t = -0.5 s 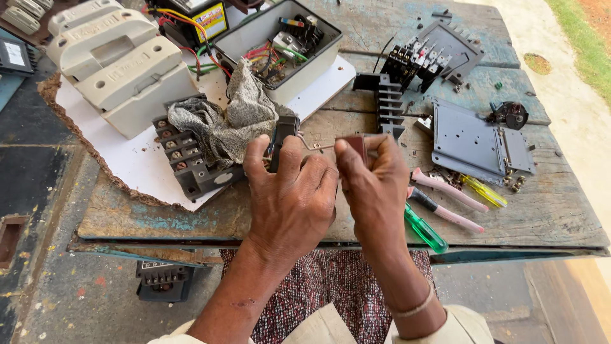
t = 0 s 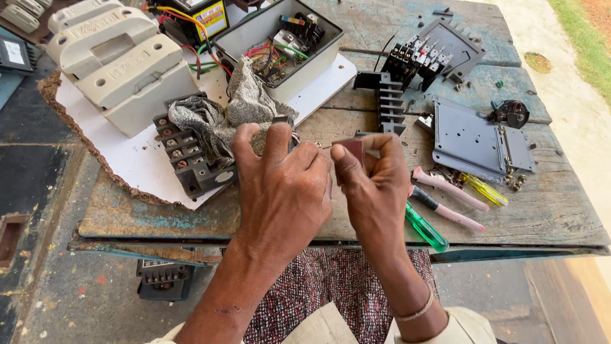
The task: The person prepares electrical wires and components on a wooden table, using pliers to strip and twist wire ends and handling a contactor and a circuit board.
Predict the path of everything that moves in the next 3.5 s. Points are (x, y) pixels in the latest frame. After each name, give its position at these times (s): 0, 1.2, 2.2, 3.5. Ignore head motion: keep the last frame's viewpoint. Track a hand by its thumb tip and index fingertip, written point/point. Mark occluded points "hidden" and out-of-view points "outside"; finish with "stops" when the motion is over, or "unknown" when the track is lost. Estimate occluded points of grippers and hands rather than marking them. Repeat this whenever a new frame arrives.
black contactor part with copper wires: (288, 137) (293, 138) (290, 136) (302, 163)
folded brown sandpaper piece: (350, 151) (361, 145) (355, 138) (354, 123)
left hand: (326, 160)/(319, 163) (330, 168)/(326, 164) (329, 167)/(324, 163) (320, 169)/(312, 130)
right hand: (338, 151)/(354, 154) (350, 142)/(359, 150) (346, 133)/(353, 140) (333, 131)/(355, 126)

